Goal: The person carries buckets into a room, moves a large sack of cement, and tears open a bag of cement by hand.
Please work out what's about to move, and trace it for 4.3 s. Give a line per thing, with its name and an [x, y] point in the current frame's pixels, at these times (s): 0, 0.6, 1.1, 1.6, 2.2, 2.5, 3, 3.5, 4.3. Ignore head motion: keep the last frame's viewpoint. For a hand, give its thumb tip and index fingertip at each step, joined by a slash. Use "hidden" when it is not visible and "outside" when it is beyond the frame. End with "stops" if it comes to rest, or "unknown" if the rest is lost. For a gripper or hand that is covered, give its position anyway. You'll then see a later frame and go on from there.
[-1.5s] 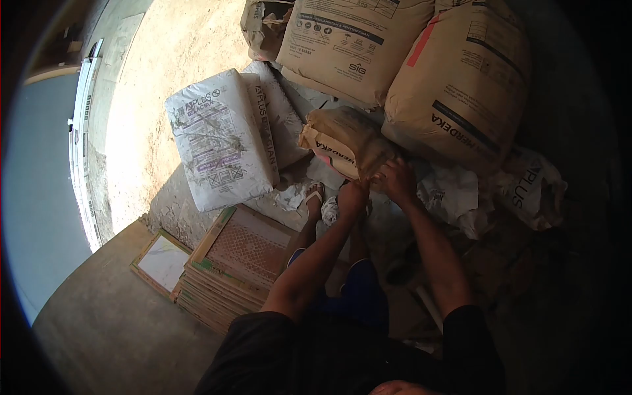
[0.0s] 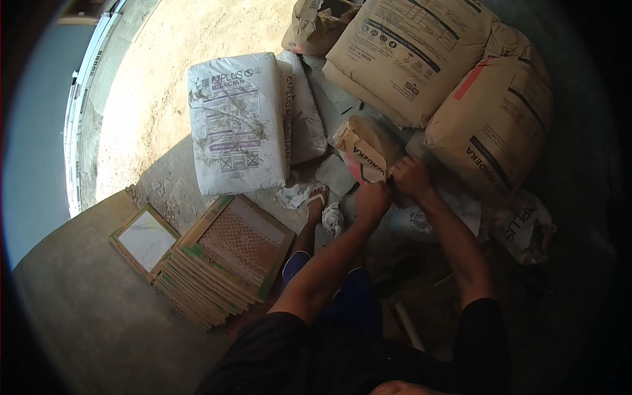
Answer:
brown paper cement bag: [369, 150] [370, 156] [374, 157] [365, 154] [362, 152] [361, 154] [367, 159] stops
left hand: [386, 184]/[380, 190] [356, 206]/[351, 217] [271, 258]/[273, 266] [289, 239]/[290, 246] [363, 135]/[355, 152] [358, 145]/[353, 153] [352, 157]/[348, 163] [337, 161]/[334, 169] [333, 166]/[330, 174]
right hand: [397, 172]/[400, 171] [384, 163]/[388, 173] [363, 180]/[372, 183] [362, 135]/[360, 145] [381, 137]/[382, 133] [364, 138]/[365, 134] [371, 139]/[374, 136] [345, 137]/[348, 135] [351, 130]/[355, 129]

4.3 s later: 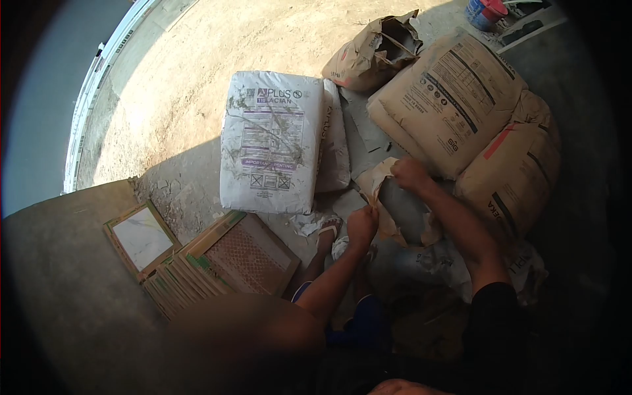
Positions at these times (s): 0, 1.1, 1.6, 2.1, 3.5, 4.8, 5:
brown paper cement bag: [398, 202] [400, 201] [412, 208] [413, 211] [406, 212] [417, 215] [420, 218]
torn scrap of brown paper: hidden hidden hidden hidden hidden [445, 224] [447, 163]
left hand: [376, 204]/[370, 211] [357, 223]/[350, 226] [302, 277]/[294, 278] [358, 262]/[346, 255] [416, 251]/[409, 257] [430, 260]/[427, 266] [430, 267]/[428, 258]
right hand: [395, 173]/[398, 172] [424, 160]/[425, 165] [440, 177]/[442, 180] [465, 280]/[472, 280] [433, 246]/[436, 245] [452, 246]/[456, 246] [467, 199]/[467, 202]

